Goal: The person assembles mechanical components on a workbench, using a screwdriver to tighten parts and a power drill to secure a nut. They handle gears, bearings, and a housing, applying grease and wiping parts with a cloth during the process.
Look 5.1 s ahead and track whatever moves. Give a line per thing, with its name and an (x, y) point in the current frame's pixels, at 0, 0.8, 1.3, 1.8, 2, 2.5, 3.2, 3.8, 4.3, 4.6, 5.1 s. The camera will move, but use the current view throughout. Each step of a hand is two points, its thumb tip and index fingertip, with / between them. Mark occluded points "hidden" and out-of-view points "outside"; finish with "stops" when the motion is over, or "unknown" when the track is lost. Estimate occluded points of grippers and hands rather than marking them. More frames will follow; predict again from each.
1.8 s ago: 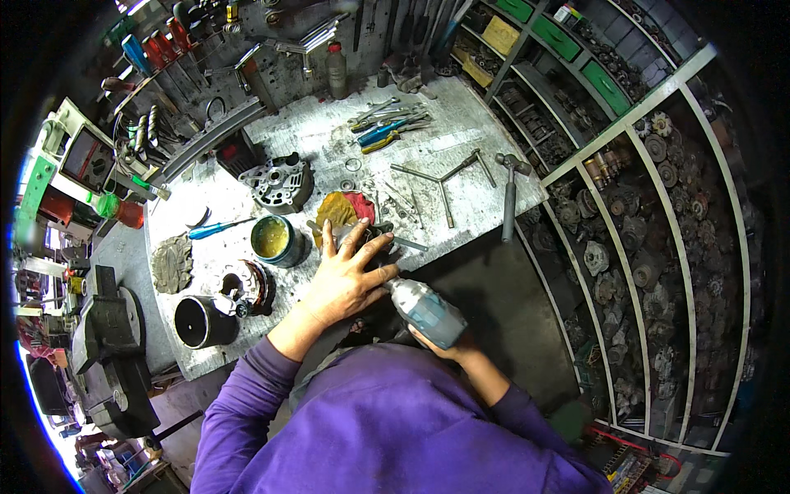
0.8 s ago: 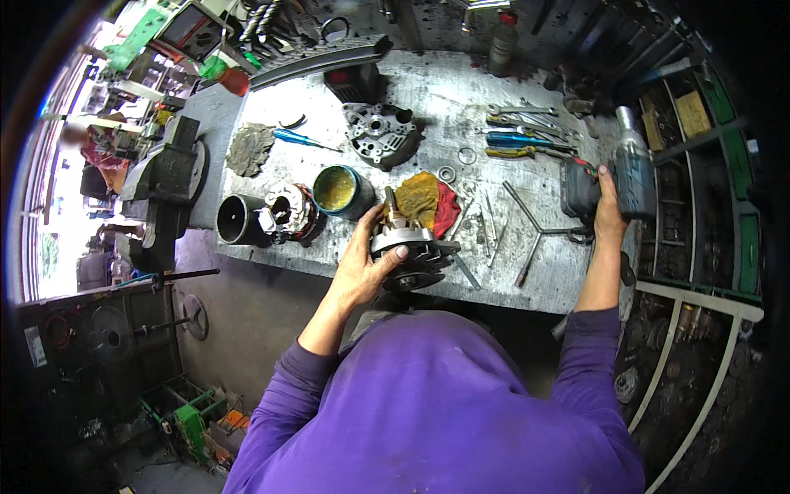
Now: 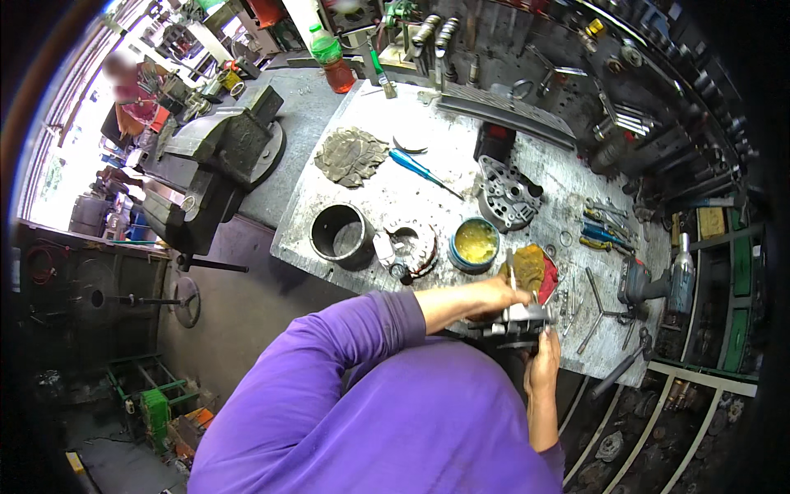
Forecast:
alternator rotor and front housing assembly: (518, 319) (321, 211) (329, 215) stops
yellow and red rag: (532, 270) (532, 270) (532, 270) (532, 270) (530, 275) (509, 283) (486, 301) (485, 301) (483, 306) stops
small steel ball bearing: (551, 251) (551, 251) (551, 251) (551, 251) (551, 251) (551, 248) (490, 302) (493, 295) (496, 288) (500, 285) (493, 293)
left hand: (531, 302)/(517, 294) (330, 228)/(299, 181) (336, 237)/(304, 178) (467, 301)/(475, 267) (508, 315)/(520, 291) (487, 336)/(501, 304) (475, 310)/(484, 278) (473, 314)/(483, 276) stops
right hand: (548, 327)/(540, 320) (516, 299)/(543, 283) (561, 272)/(566, 271) (543, 240)/(555, 244) (548, 245)/(547, 236) (547, 256)/(550, 237) (487, 305)/(495, 295) (494, 300)/(501, 291) (490, 293)/(500, 285) (485, 285)/(495, 275) (487, 297)/(496, 282)

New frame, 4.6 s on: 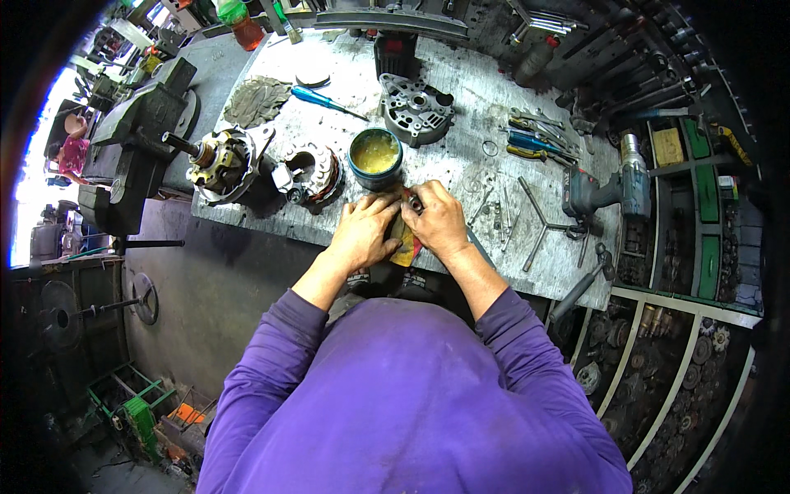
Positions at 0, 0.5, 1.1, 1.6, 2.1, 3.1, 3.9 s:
yellow and red rag: (405, 235) (402, 238) (405, 233) (407, 224) (404, 212) stops
small steel ball bearing: (415, 203) (409, 213) (415, 218) (439, 201) (439, 225) (408, 204) (382, 241)
left hand: (392, 243)/(397, 202) (392, 244)/(398, 201) (394, 243)/(399, 200) (394, 241)/(398, 200) (420, 219)/(431, 217) (396, 216)/(400, 221) (399, 246)/(391, 247)
right hand: (404, 210)/(414, 198) (409, 223)/(417, 205) (414, 229)/(424, 217) (429, 209)/(442, 195) (431, 239)/(448, 206) (428, 235)/(423, 214) (411, 159)/(428, 152)

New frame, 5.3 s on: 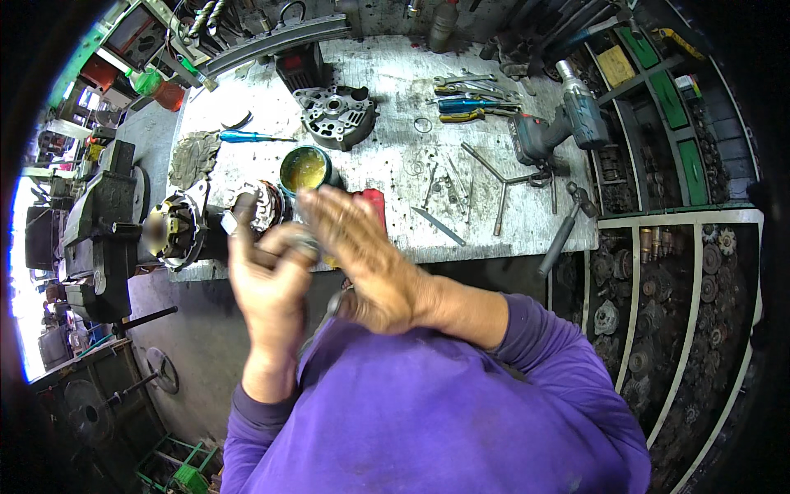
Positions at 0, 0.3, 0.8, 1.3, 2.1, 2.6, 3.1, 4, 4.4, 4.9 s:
small steel ball bearing: (304, 248) (240, 217) (332, 246) (345, 240) (349, 244) (351, 247) (344, 244) (339, 238) stops
thin flat steel blade: (438, 225) (438, 225) (425, 221) (410, 240) (351, 248) (357, 251) (348, 251) (363, 268) (370, 276) hidden
left hand: (320, 246)/(265, 190) (260, 215)/(215, 185) (327, 251)/(329, 227) (334, 249)/(339, 225) (341, 253)/(340, 227) (347, 256)/(344, 232) (343, 255)/(338, 232) (338, 251)/(328, 228) stops
right hand: (321, 314)/(301, 192) (339, 317)/(309, 234) (433, 228)/(442, 221) (413, 233)/(399, 210) (364, 247)/(364, 238) (367, 249)/(371, 244) (360, 249)/(362, 243) (348, 247)/(349, 240) (345, 244)/(350, 249) (347, 244)/(355, 248)

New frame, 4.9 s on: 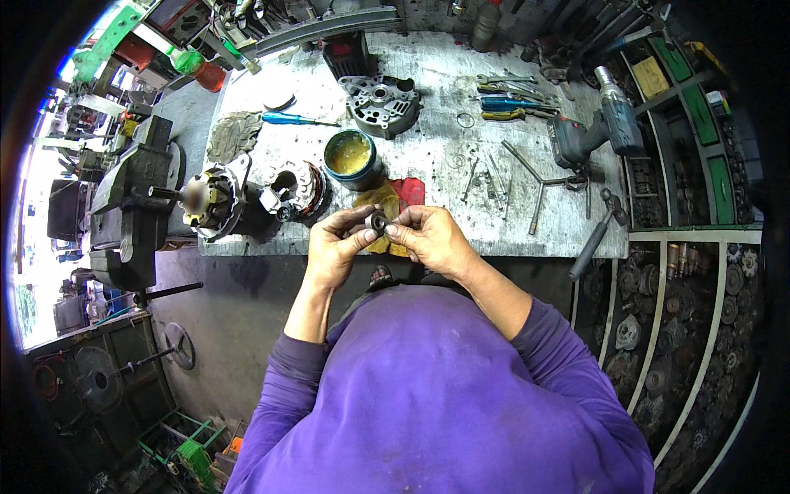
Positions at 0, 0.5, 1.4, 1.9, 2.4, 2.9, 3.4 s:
left hand: (374, 234)/(369, 209) (375, 225)/(366, 203) (363, 212)/(380, 194) (369, 213)/(381, 192) (380, 224)/(383, 196) (385, 233)/(380, 202) (380, 232)/(374, 201)
right hand: (386, 229)/(393, 234) (383, 222)/(391, 229) (406, 218)/(404, 208) (400, 218)/(404, 212) (399, 219)/(400, 220) (395, 220)/(397, 223) (388, 218)/(391, 226)

